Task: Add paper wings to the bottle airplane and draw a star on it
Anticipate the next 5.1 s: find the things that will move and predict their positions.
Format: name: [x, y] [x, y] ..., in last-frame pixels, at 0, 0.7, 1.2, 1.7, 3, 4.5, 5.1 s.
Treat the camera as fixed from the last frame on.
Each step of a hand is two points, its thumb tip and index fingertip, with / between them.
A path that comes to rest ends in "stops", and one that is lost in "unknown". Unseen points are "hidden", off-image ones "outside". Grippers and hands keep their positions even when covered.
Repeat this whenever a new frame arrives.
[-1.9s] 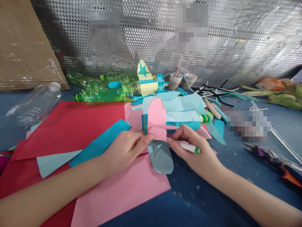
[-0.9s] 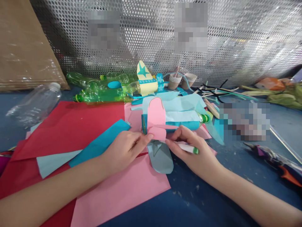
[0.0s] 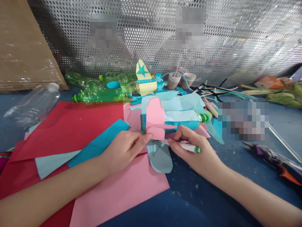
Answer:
white marker with green end: [185, 146] [192, 150] [189, 150] [176, 147] [189, 151] [195, 150] [196, 150]
right hand: [170, 141]/[179, 147] [181, 145]/[188, 151] [172, 144]/[180, 151] [160, 147]/[166, 148] [180, 148]/[187, 156] [186, 147]/[194, 154] [186, 147]/[194, 154]

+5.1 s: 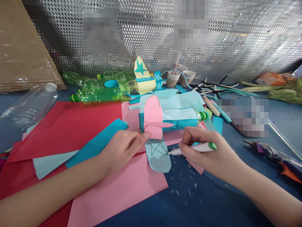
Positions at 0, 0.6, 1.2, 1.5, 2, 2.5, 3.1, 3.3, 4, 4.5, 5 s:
white marker with green end: [194, 149] [183, 140] [179, 140] stops
left hand: [147, 133]/[135, 154] [147, 132]/[134, 154] [145, 131]/[133, 152] [145, 131]/[133, 153] [145, 132]/[133, 153] [145, 131]/[134, 153] [145, 131]/[134, 152] [145, 131]/[134, 153] [145, 131]/[134, 154] [145, 131]/[134, 154] [140, 132]/[133, 154]
right hand: [184, 146]/[192, 153] [170, 137]/[177, 140] [168, 137]/[173, 139] [168, 137]/[172, 140] [169, 138]/[173, 141] [168, 138]/[173, 141] [169, 138]/[173, 141] [169, 138]/[174, 141] [169, 138]/[175, 142] [170, 138]/[176, 142] [168, 140]/[173, 142]

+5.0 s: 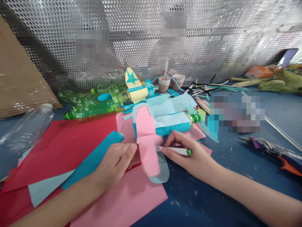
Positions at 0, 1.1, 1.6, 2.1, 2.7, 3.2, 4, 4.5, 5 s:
blue bottle airplane with paper wings and pink tail: [160, 127] [158, 120] [152, 115] [152, 112] stops
white marker with green end: [174, 150] [179, 143] [165, 117] [164, 119] stops
left hand: [134, 144]/[130, 167] [141, 117]/[131, 113] [137, 117]/[133, 113] [140, 121]/[133, 112] [140, 122]/[134, 113] [139, 122]/[131, 113] [139, 123]/[133, 110] stops
right hand: [163, 149]/[168, 150] [167, 138]/[166, 141] [156, 111]/[161, 118] [152, 112]/[160, 120] [150, 115]/[159, 123] [152, 114]/[161, 121] [151, 117]/[159, 122] stops

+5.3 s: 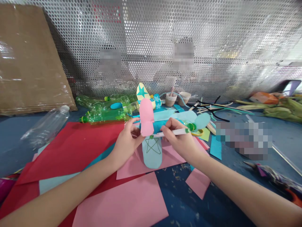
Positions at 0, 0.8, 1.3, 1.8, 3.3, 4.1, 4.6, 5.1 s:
white marker with green end: [172, 132] [174, 131] [170, 137] [167, 140] stops
right hand: [162, 127]/[169, 134] [165, 123]/[172, 133] [157, 134]/[165, 137] [154, 137]/[162, 140] [155, 137]/[162, 141] stops

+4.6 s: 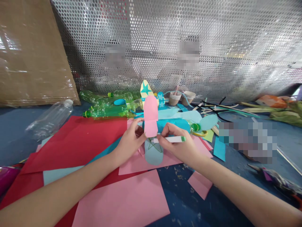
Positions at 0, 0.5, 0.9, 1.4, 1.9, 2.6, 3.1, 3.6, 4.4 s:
white marker with green end: [170, 139] [171, 139] [171, 139] [171, 139] [172, 138] [181, 129] [179, 130] stops
right hand: [159, 136]/[167, 140] [159, 136]/[167, 140] [159, 135]/[167, 139] [158, 135]/[165, 139] [160, 134]/[168, 138] [173, 122]/[179, 129] [167, 125]/[174, 130] [166, 126]/[173, 132] [166, 128]/[174, 133]

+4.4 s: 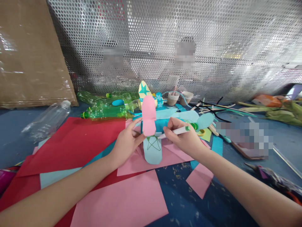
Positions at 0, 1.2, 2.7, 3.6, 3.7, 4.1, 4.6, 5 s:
white marker with green end: [175, 132] [177, 131] [176, 132] [175, 129] [176, 128] [177, 128] [182, 124] [208, 134]
left hand: [148, 133]/[144, 120] [148, 133]/[145, 119] [147, 133]/[145, 119] [153, 132]/[148, 118] [153, 134]/[148, 119] [153, 137]/[147, 133] [159, 138]/[160, 138] [158, 140]/[160, 137]
right hand: [164, 129]/[172, 134] [166, 128]/[173, 132] [164, 127]/[171, 134] [165, 125]/[169, 129] [166, 125]/[169, 130] [170, 121]/[172, 131] [178, 107]/[175, 126] [199, 123]/[191, 129]

